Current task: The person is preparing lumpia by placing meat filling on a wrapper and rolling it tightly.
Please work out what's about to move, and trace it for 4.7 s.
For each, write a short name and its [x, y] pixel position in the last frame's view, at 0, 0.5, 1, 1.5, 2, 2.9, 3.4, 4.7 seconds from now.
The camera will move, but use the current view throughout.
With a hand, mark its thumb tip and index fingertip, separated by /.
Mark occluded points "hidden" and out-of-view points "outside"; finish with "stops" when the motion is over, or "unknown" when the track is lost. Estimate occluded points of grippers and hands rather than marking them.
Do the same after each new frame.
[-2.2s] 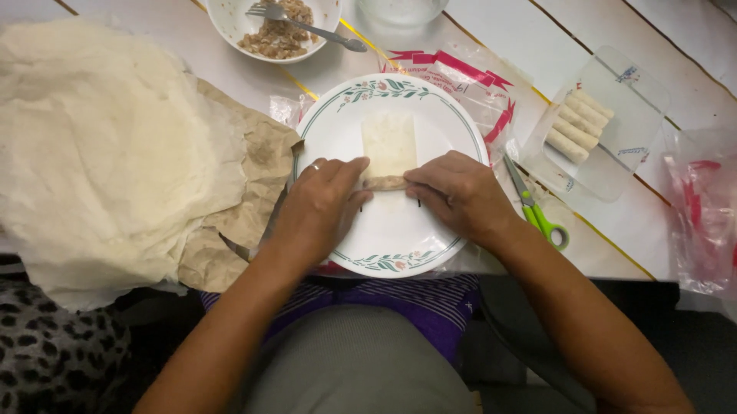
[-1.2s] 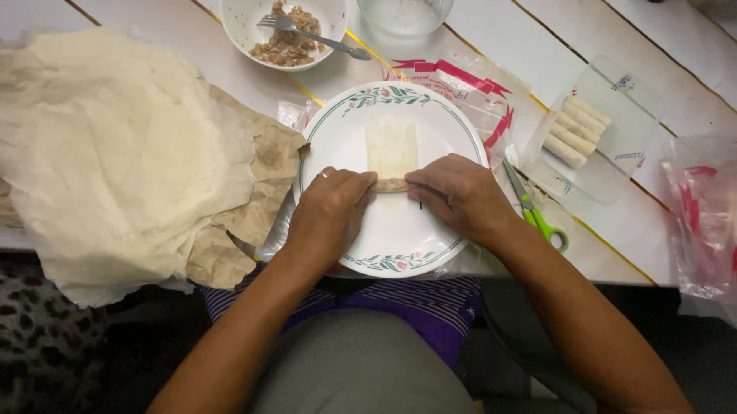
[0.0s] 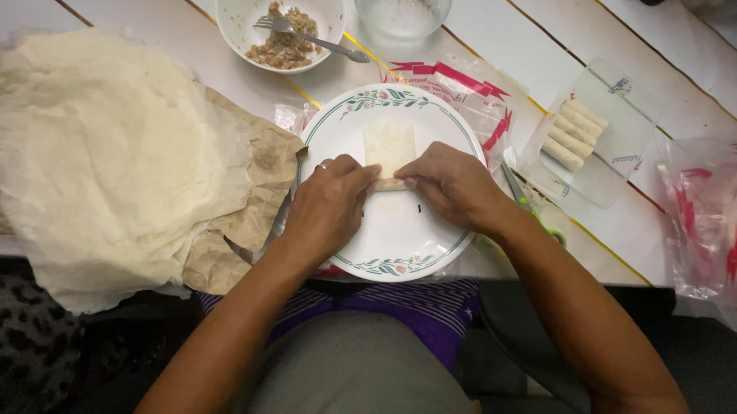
right hand: [411, 174]/[400, 173] [426, 172]/[413, 161] [419, 173]/[404, 176] [414, 179]/[401, 174] [395, 186]/[387, 174] [411, 182]/[405, 173] [403, 182]/[401, 171] [405, 182]/[404, 161]

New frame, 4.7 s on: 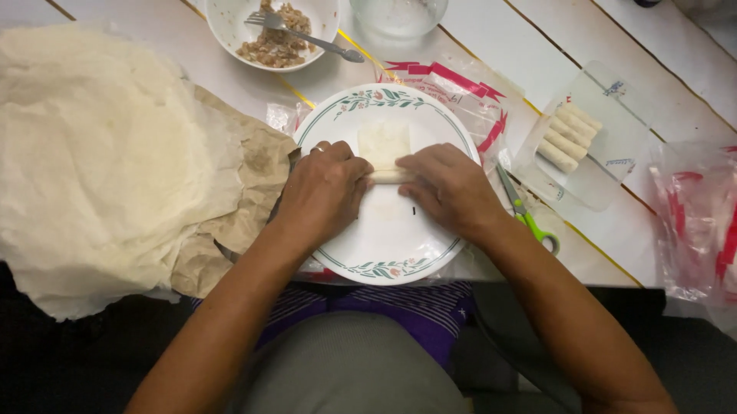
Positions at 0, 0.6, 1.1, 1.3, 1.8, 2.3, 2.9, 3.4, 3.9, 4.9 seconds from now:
left hand: [361, 177]/[366, 172] [359, 185]/[366, 166] [360, 181]/[369, 171] [362, 179]/[368, 173] [368, 178]/[374, 171] [364, 182]/[370, 160] [361, 174]/[367, 166] [362, 175]/[360, 155] [362, 179]/[362, 154] [361, 174]/[364, 161]

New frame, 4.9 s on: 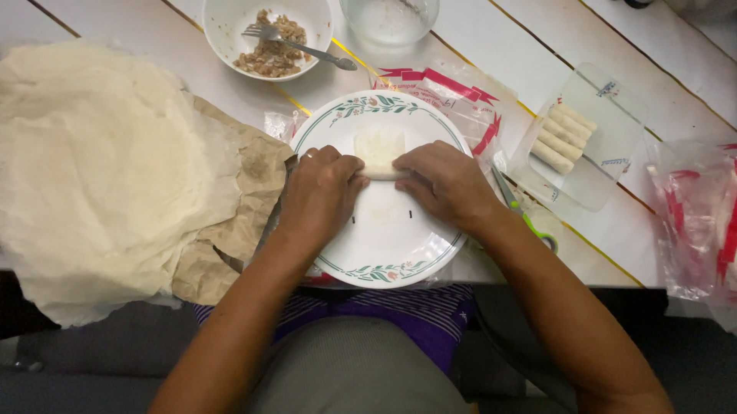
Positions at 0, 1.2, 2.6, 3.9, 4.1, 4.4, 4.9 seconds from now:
left hand: [356, 178]/[359, 165] [363, 172]/[370, 164] [356, 179]/[344, 133] [356, 173]/[360, 155] [356, 166]/[358, 154] [358, 163]/[358, 153] [356, 160]/[361, 148]
right hand: [401, 177]/[395, 163] [399, 171]/[397, 143] [388, 168]/[382, 163] [388, 164]/[382, 152] [399, 174]/[394, 132] [395, 161]/[389, 149] [391, 158]/[388, 143]

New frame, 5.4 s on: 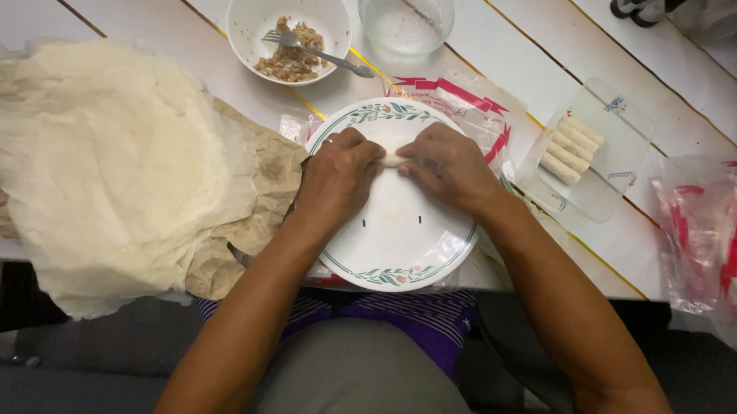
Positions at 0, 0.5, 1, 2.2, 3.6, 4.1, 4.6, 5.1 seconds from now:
lumpia wrapper with meat filling: [390, 160] [390, 153] [389, 151] [391, 137] [396, 178] [413, 186] [410, 202] [404, 206]
left hand: [374, 162]/[381, 153] [374, 162]/[377, 145] [371, 156]/[379, 145] [380, 145]/[382, 138] [383, 179]/[385, 167] [402, 199]/[407, 174] [403, 211]/[411, 185] [400, 214]/[410, 189]
right hand: [404, 161]/[399, 145] [406, 156]/[401, 149] [403, 154]/[400, 145] [396, 144]/[397, 130] [400, 181]/[395, 164] [417, 193]/[433, 155] [429, 197]/[431, 184] [426, 202]/[423, 190]

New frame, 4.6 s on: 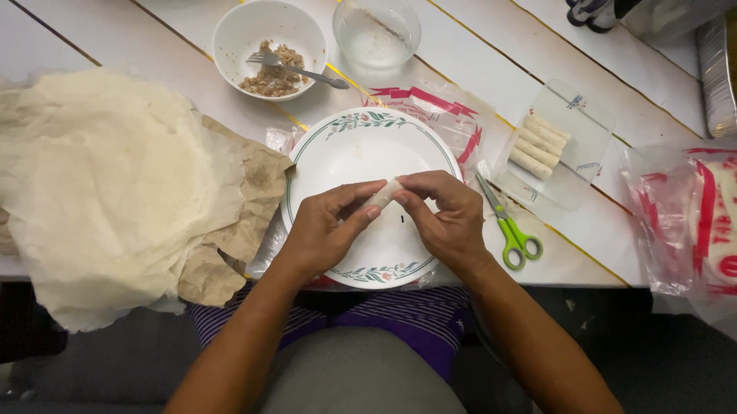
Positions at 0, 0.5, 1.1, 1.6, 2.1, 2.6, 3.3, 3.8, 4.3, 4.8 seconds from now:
lumpia wrapper with meat filling: [382, 197] [378, 201] [371, 208] [377, 209] [373, 206] [371, 200] [370, 200] [371, 204] [369, 205] [367, 214]
left hand: [377, 206]/[383, 182] [374, 209]/[383, 186] [361, 215]/[375, 197] [355, 203]/[372, 189] [378, 218]/[381, 189] [374, 209]/[367, 195] [373, 210]/[367, 191] [372, 211]/[368, 194] [379, 211]/[377, 192] [376, 215]/[376, 196]
right hand: [400, 191]/[401, 178] [398, 196]/[395, 186] [388, 225]/[386, 165] [390, 214]/[389, 193] [393, 200]/[376, 190] [377, 217]/[385, 186] [377, 205]/[377, 193] [376, 206]/[373, 199] [382, 212]/[387, 187] [382, 210]/[378, 203]

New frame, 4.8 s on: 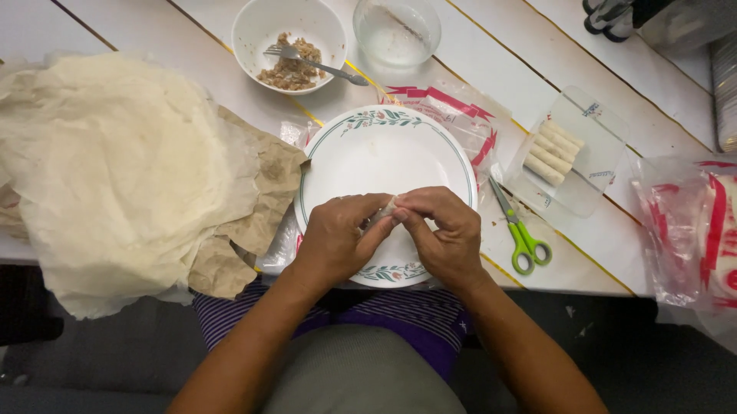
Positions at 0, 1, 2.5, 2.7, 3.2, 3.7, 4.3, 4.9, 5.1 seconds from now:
lumpia wrapper with meat filling: [385, 212] [393, 221] [396, 223] [391, 222] [388, 211] [389, 212] [382, 217] [375, 218] [376, 219]
left hand: [393, 214]/[394, 194] [396, 260]/[394, 196] [396, 227]/[397, 199] [388, 225]/[390, 207] [386, 214]/[383, 199] [390, 221]/[386, 198] [382, 225]/[382, 205] stops
right hand: [401, 208]/[398, 202] [416, 209]/[416, 197] [395, 243]/[397, 217] [404, 248]/[413, 199] [408, 225]/[434, 184] [407, 222]/[418, 204] [405, 220]/[410, 212] [403, 227]/[420, 202] [401, 226]/[411, 210]

